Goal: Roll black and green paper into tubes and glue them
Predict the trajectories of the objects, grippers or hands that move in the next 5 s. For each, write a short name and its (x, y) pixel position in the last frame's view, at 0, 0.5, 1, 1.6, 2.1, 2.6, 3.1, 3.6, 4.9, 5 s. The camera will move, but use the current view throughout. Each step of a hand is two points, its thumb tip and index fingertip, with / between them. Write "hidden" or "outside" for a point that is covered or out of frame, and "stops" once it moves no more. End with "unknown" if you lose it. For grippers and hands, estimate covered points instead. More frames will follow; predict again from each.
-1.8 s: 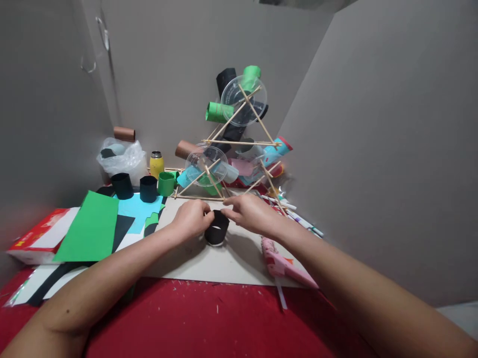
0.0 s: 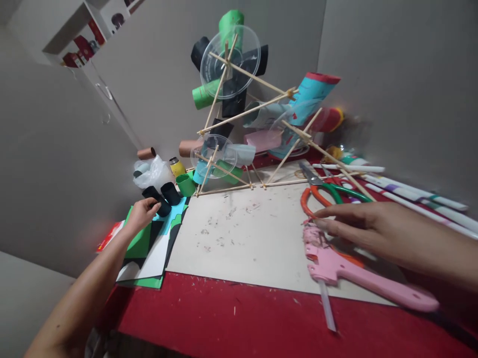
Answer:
black paper tube: (162, 206) (164, 204) (164, 206) (182, 213) (263, 241) (309, 307) (291, 323) (283, 304) (269, 231) (269, 230)
left hand: (161, 205)/(159, 208) (164, 204)/(161, 201) (164, 205)/(161, 202) (170, 215)/(169, 216) (240, 231)/(236, 237) (278, 267)/(276, 282) (270, 276)/(266, 291) (268, 268)/(265, 282) (254, 235)/(246, 254) (251, 232)/(244, 254)
right hand: (317, 221)/(310, 225) (320, 221)/(309, 223) (326, 217)/(323, 223) (326, 215)/(328, 227) (320, 218)/(325, 234) (316, 236)/(301, 238) (276, 264)/(277, 278) (270, 250)/(276, 271) (289, 219)/(285, 219) (290, 217)/(286, 219)

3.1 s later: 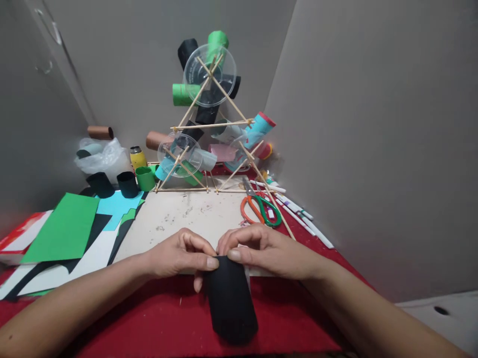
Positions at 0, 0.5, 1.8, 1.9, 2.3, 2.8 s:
black paper tube: (232, 299) (228, 290) (224, 227) stops
left hand: (222, 264)/(215, 278) (220, 258)/(214, 270) (211, 230)/(200, 248) (209, 227)/(199, 247) (213, 232)/(199, 252) (209, 227)/(196, 251)
right hand: (228, 253)/(225, 265) (224, 242)/(223, 260) (237, 218)/(233, 218) (238, 217)/(235, 218) (238, 216)/(231, 221) (234, 221)/(232, 230)

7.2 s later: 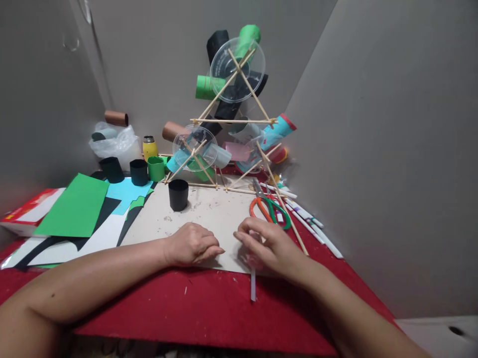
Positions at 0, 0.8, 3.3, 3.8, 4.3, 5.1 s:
pink hot glue gun: (254, 260) (260, 257) (291, 218) (290, 218) (293, 218) (289, 217)
right hand: (238, 234)/(243, 244) (283, 273)/(260, 251) (281, 243)/(284, 220) (283, 248)/(284, 217) (289, 251)/(293, 218) (295, 251)/(292, 218)

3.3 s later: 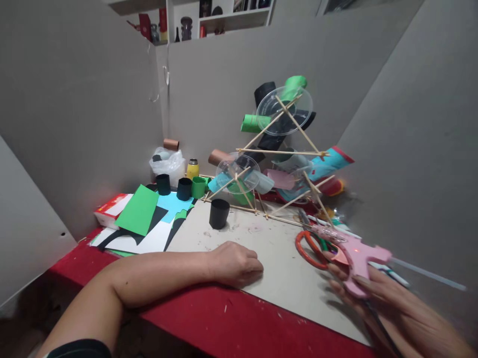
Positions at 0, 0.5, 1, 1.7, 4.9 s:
right hand: (344, 282)/(347, 257) (347, 290)/(347, 256) (355, 294)/(360, 257) (365, 299)/(358, 259) (360, 286)/(358, 260)

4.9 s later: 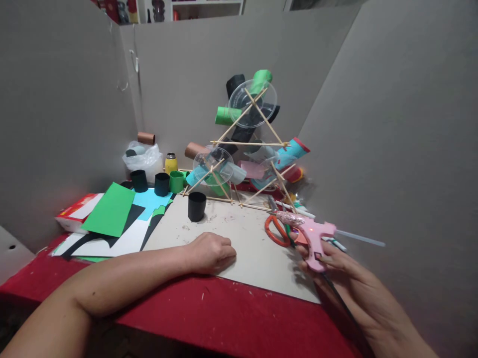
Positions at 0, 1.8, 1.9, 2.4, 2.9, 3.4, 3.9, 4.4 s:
black paper tube: (196, 207) (196, 207) (196, 207) (196, 207) (196, 207) (200, 205) (204, 204) (215, 209)
pink hot glue gun: (312, 236) (306, 239) (305, 239) (303, 238) (304, 239) (313, 234) (320, 234) (327, 233)
left hand: (233, 257)/(227, 260) (230, 258)/(225, 261) (231, 258)/(226, 261) (231, 258)/(224, 260) (231, 258)/(223, 260) (208, 207)/(212, 199) (205, 199)/(198, 204) (211, 199)/(204, 204)
right hand: (312, 259)/(312, 237) (306, 261)/(305, 242) (305, 259)/(300, 240) (303, 257)/(302, 238) (305, 259)/(299, 234) (313, 257)/(309, 234) (316, 249)/(324, 240) (318, 247)/(322, 236)

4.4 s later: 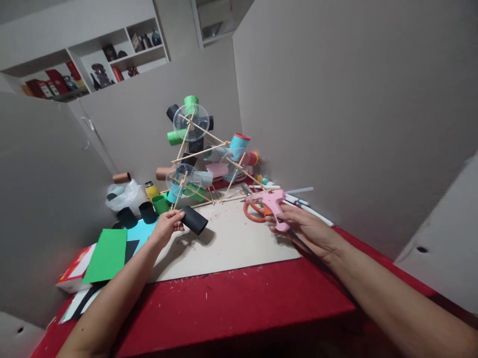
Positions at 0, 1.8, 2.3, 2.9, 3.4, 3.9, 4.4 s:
black paper tube: (194, 220) (177, 230) (177, 230) (177, 230) (183, 227) (116, 245) (112, 248)
pink hot glue gun: (273, 204) (292, 224) stops
green paper sheet: (107, 255) (107, 255) (104, 259) (179, 285) (222, 244) (216, 249) (218, 249)
left hand: (187, 213)/(184, 219) (102, 242)/(92, 240) (95, 254)/(94, 248) (155, 282)/(157, 265) (184, 235)/(185, 227) (122, 236)/(126, 236) (117, 230)/(116, 225)

